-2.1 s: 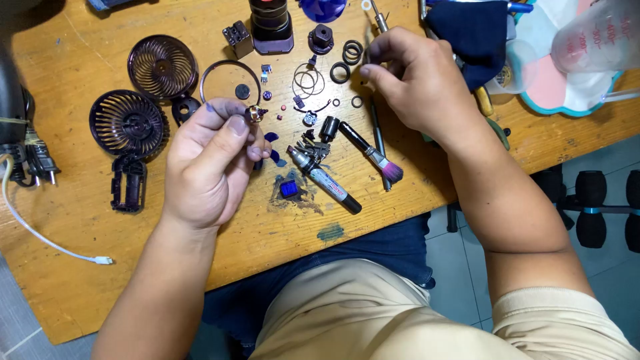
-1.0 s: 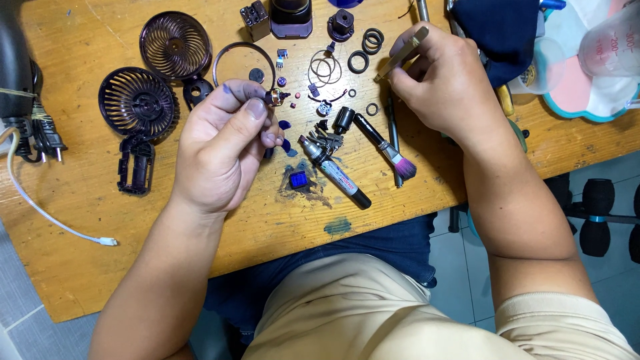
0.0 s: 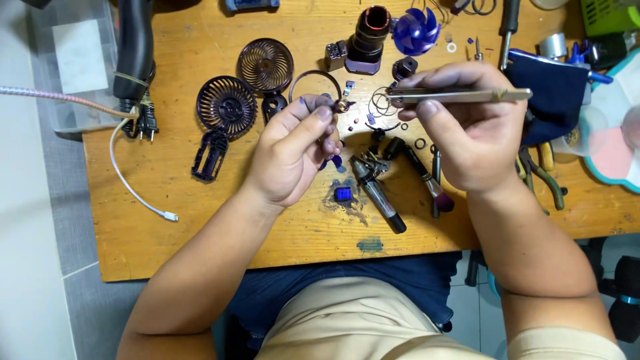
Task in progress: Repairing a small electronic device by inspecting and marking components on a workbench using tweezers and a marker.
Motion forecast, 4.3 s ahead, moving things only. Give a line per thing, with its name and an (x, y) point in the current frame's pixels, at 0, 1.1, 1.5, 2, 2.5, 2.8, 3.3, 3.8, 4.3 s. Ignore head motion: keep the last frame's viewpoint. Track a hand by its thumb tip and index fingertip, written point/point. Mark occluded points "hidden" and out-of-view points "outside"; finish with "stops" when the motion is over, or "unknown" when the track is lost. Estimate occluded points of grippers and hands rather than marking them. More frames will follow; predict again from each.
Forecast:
small copper-wound motor rotor: (341, 106) (358, 129) (360, 130) (364, 133) (368, 135) stops
metal tweezers: (460, 96) (455, 133) (450, 139) (444, 143) stops
left hand: (325, 116)/(330, 107) (341, 132)/(345, 126) (341, 132)/(346, 126) (345, 135)/(351, 130) (349, 137)/(352, 129) stops
right hand: (424, 102)/(434, 82) (422, 135)/(422, 118) (415, 141)/(414, 123) (410, 144)/(409, 127) (405, 144)/(407, 129) (407, 145)/(407, 130) stops

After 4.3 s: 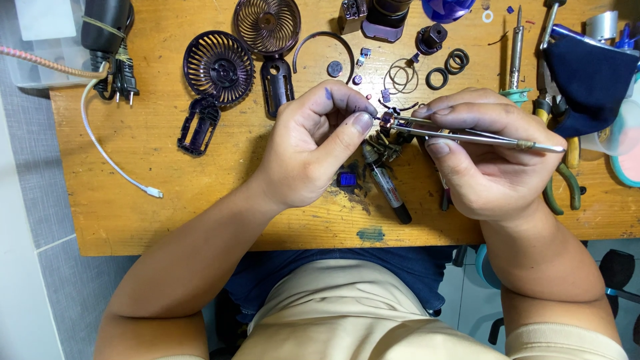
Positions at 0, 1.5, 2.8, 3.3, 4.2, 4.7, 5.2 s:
small copper-wound motor rotor: (387, 120) (388, 120) (371, 106) (353, 94) (332, 45) (331, 43) (367, 78)
metal tweezers: (478, 137) (479, 134) (389, 170) (370, 155) (325, 97) (319, 99) (343, 125)
black and silver marker: (387, 184) (387, 184) hidden hidden (375, 172) (422, 145) (571, 97)
left hand: (366, 119)/(371, 112) (368, 120)/(373, 112) (376, 124)/(374, 161) (365, 116)/(368, 145) (333, 77)/(341, 104) (320, 76)/(339, 103) (348, 105)/(364, 130)
right hand: (435, 136)/(436, 118) (441, 132)/(439, 117) (386, 155)/(377, 146) (381, 158)/(368, 152) (371, 197)/(397, 176) (427, 161)/(401, 145) (521, 102)/(543, 69)

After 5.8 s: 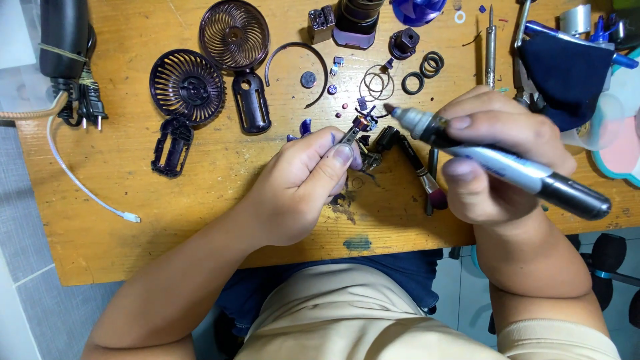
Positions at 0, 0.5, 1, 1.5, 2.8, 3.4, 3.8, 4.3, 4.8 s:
small copper-wound motor rotor: (363, 122) (363, 124) (362, 121) (364, 121) (361, 129) (354, 139) (361, 151) (364, 138) (367, 135)
metal tweezers: (335, 158) (333, 157) (330, 154) (329, 151) (336, 160) (323, 177) (324, 187) (332, 172) (334, 167)
black and silver marker: (498, 161) (472, 170) (477, 176) (474, 181) (497, 191) (479, 204) (475, 211) (473, 203) (474, 202)
left hand: (345, 152)/(352, 172) (346, 153)/(350, 169) (345, 153)/(336, 158) (343, 150)/(339, 134) (339, 151)/(347, 179) (328, 158)/(330, 196) (329, 168)/(332, 209) (339, 153)/(345, 190) (346, 156)/(350, 183)
right hand: (454, 160)/(458, 129) (413, 161)/(430, 123) (413, 165)/(432, 126) (414, 166)/(434, 127) (436, 177)/(458, 138) (415, 190)/(446, 163) (415, 199)/(443, 171) (415, 189)/(438, 154) (416, 186)/(432, 147)

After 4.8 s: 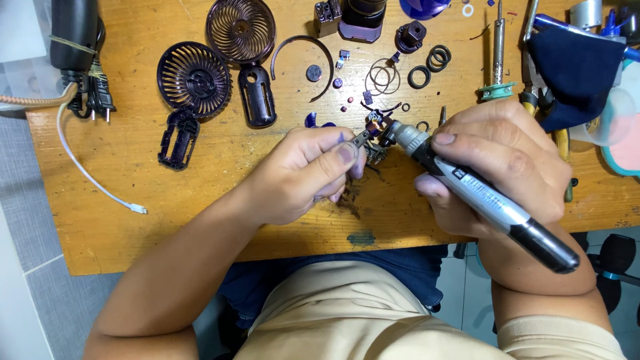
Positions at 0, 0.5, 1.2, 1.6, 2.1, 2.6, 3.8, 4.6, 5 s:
metal tweezers: (340, 160) (338, 149) (340, 149) (341, 150) (342, 150) (336, 146) (339, 155) stops
black and silver marker: (482, 195) (506, 184) (505, 178) (492, 183) (504, 177) (530, 154) (523, 143) (515, 161) (516, 165)
left hand: (352, 149)/(356, 176) (352, 145)/(348, 139) (342, 136)/(350, 125) (348, 137)/(350, 125) (349, 138)/(351, 128) (353, 143)/(349, 126) (345, 139)/(352, 176) (351, 144)/(342, 181) (354, 146)/(354, 177)
right hand: (422, 178)/(439, 140) (440, 164)/(459, 128) (444, 152)/(461, 120) (426, 165)/(445, 127) (438, 158)/(455, 122) (466, 149)/(475, 107) (470, 146)/(480, 95) (456, 157)/(469, 112) (450, 156)/(457, 119)

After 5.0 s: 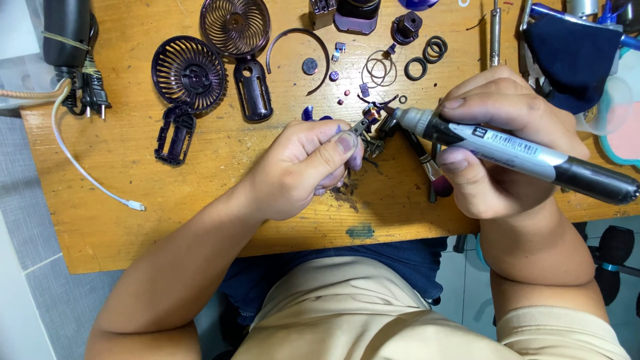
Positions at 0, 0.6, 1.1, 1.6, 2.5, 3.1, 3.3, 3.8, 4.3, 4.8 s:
black and silver marker: (512, 153) (512, 129) (477, 163) (475, 170) (469, 182) stops
left hand: (350, 138)/(351, 170) (343, 136)/(346, 168) (339, 133)/(345, 166) (340, 132)/(346, 166) (340, 133)/(347, 169) (348, 137)/(350, 165) (351, 139)/(353, 161) (355, 138)/(335, 160) (353, 139)/(349, 134) (355, 138)/(348, 136)
right hand: (446, 146)/(452, 108) (453, 134)/(451, 94) (416, 155)/(431, 116) (413, 160)/(429, 118) (411, 169)/(424, 129) (410, 167)/(425, 128) (413, 169)/(426, 128) (411, 161)/(427, 125) stops

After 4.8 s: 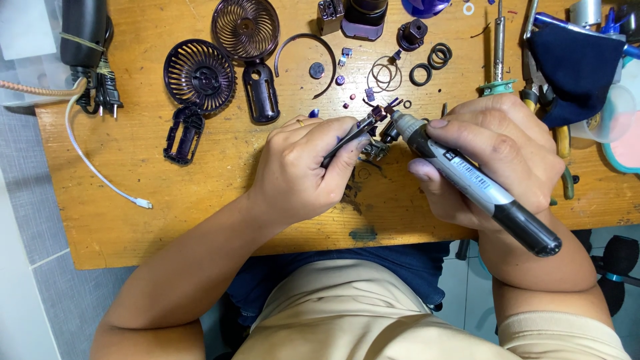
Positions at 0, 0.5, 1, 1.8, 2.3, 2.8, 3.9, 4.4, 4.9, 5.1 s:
small copper-wound motor rotor: (378, 114) (378, 115) (369, 104) (372, 114) (376, 116) (375, 114) (376, 113) (368, 112) stops
black and silver marker: (474, 180) (484, 179) (482, 182) (465, 188) (463, 184) (460, 185) (464, 183) (460, 188) stops
left hand: (360, 139)/(353, 138) (360, 139)/(356, 135) (351, 133)/(363, 154) (350, 133)/(353, 173) (358, 140)/(361, 165) (359, 141)/(360, 163) (363, 141)/(336, 166) (343, 127)/(351, 168) stops
right hand: (417, 164)/(432, 127) (424, 158)/(439, 124) (425, 163)/(444, 125) (409, 174)/(427, 141) (406, 163)/(422, 132) (405, 165)/(422, 133) (409, 162)/(427, 129) (403, 171)/(423, 141) (402, 173)/(420, 141) (404, 168)/(422, 136)

